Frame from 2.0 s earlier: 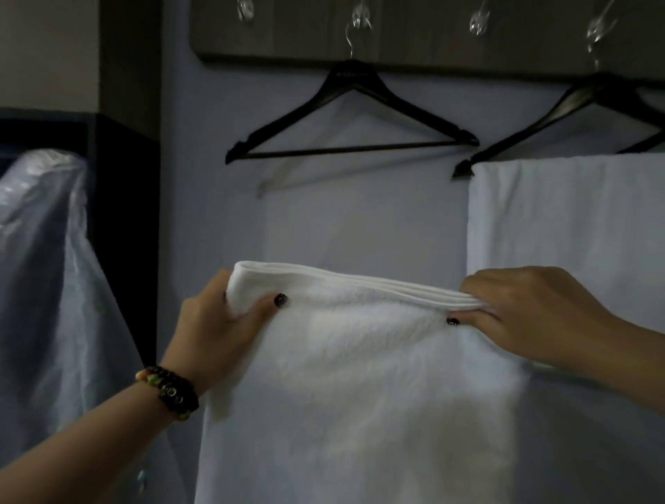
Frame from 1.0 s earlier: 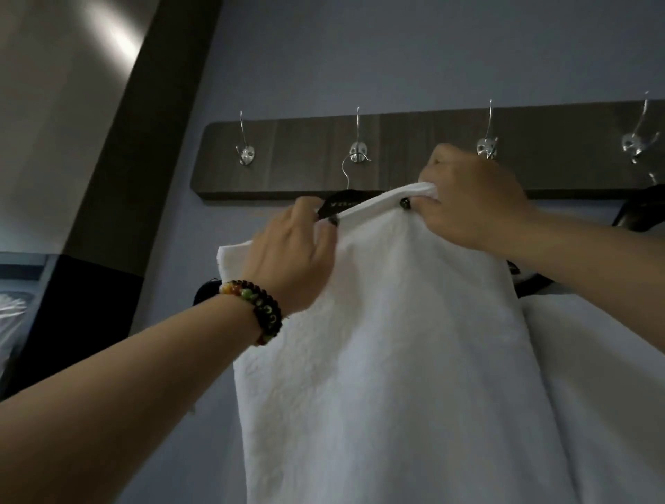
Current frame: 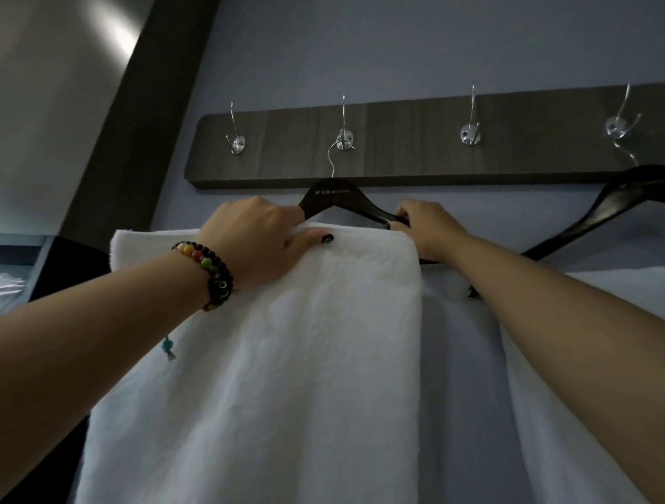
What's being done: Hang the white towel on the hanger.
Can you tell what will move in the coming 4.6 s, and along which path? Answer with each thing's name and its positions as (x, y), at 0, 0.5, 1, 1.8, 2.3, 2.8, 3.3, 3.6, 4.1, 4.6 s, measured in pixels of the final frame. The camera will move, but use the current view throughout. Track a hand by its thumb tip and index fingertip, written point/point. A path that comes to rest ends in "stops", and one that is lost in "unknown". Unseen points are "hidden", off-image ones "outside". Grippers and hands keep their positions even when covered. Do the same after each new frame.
white folded towel: (270, 374) (184, 407) outside hidden hidden hidden hidden hidden hidden hidden
dark wooden hanger: (336, 200) (336, 171) (210, 325) hidden hidden hidden hidden hidden hidden hidden
left hand: (329, 229)/(295, 234) (267, 245)/(235, 253) (195, 460)/(166, 498) unknown
right hand: (389, 221)/(394, 221) (381, 215)/(394, 209) outside unknown

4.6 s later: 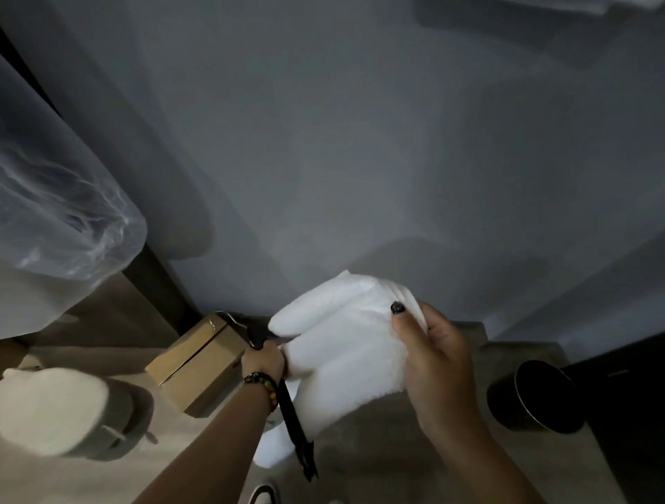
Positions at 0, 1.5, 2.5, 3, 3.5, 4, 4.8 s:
white folded towel: (338, 353) (322, 289) (344, 341) (366, 311) (405, 347) (408, 343) (403, 293)
dark wooden hanger: (281, 390) (261, 107) (336, 104) (316, 113) (356, 158) (368, 119) (337, 77)
left hand: (273, 341)/(269, 347) (245, 123)/(251, 145) (167, 163)/(153, 178) (247, 173)/(242, 202) (292, 192)/(284, 221) (355, 227)/(318, 218) (266, 190)/(245, 185)
right hand: (396, 311)/(379, 313) (457, 192)/(461, 218) (351, 145)/(397, 163) (325, 141)/(387, 184) (376, 177)/(448, 216) (382, 136)/(425, 196) (352, 93)/(412, 137)

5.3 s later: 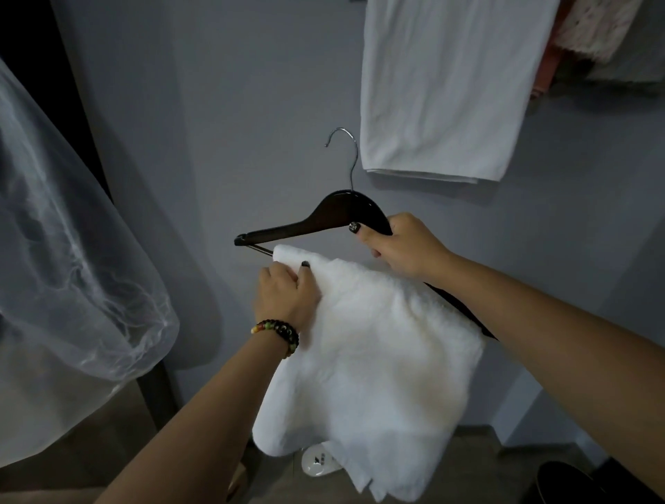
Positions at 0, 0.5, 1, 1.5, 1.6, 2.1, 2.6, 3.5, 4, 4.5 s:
white folded towel: (369, 364) (373, 350) (332, 361) (357, 339) (360, 338) (343, 299) (344, 282) (271, 284) (296, 282) (311, 277)
dark wooden hanger: (348, 213) (354, 229) (359, 223) (377, 229) (384, 223) (354, 188) (360, 148) (306, 156) (256, 124) (284, 60)
left hand: (302, 265)/(296, 280) (291, 264)/(293, 277) (397, 311)/(371, 286) (338, 307)/(349, 282) (334, 308)/(342, 289) (343, 305)/(325, 255) (294, 308)/(299, 257) (214, 314)/(225, 264) (281, 331)/(263, 276) (224, 193)/(223, 200)
right hand: (353, 224)/(375, 251) (357, 238)/(382, 260) (356, 228)/(363, 250) (361, 216)/(365, 231) (374, 213)/(373, 222) (340, 169)/(337, 180) (352, 137)/(352, 138) (300, 153)/(290, 149) (262, 130)/(284, 156) (282, 58)/(326, 109)

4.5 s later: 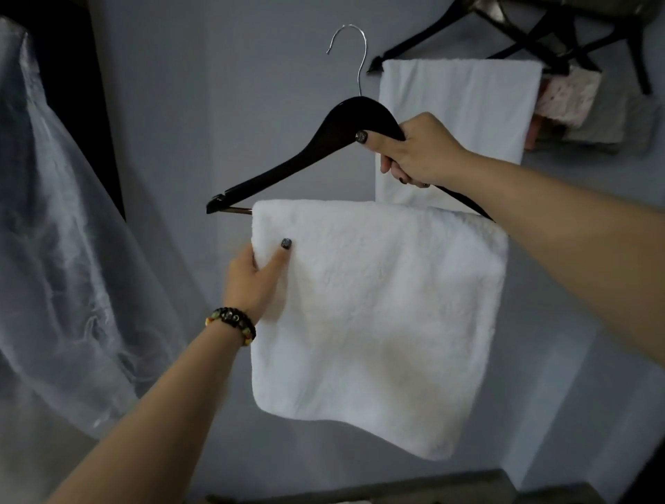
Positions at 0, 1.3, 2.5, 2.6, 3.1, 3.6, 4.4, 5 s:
white folded towel: (374, 317) (472, 363) (288, 188) (291, 167) (306, 99) (293, 104) (288, 132) (277, 119)
dark wooden hanger: (355, 130) (447, 175) (288, 63) (290, 39) outside outside outside outside
left hand: (286, 240)/(283, 247) (382, 230)/(353, 208) (247, 91)/(226, 98) (249, 70)/(229, 76) outside outside (211, 23)/(200, 47) (226, 97)/(225, 105)
right hand: (357, 129)/(386, 169) (448, 174)/(461, 208) (292, 150)/(322, 139) (294, 130)/(322, 119) (302, 30)/(326, 29) (292, 43)/(317, 45) (350, 49)/(359, 72) (319, 111)/(327, 108)

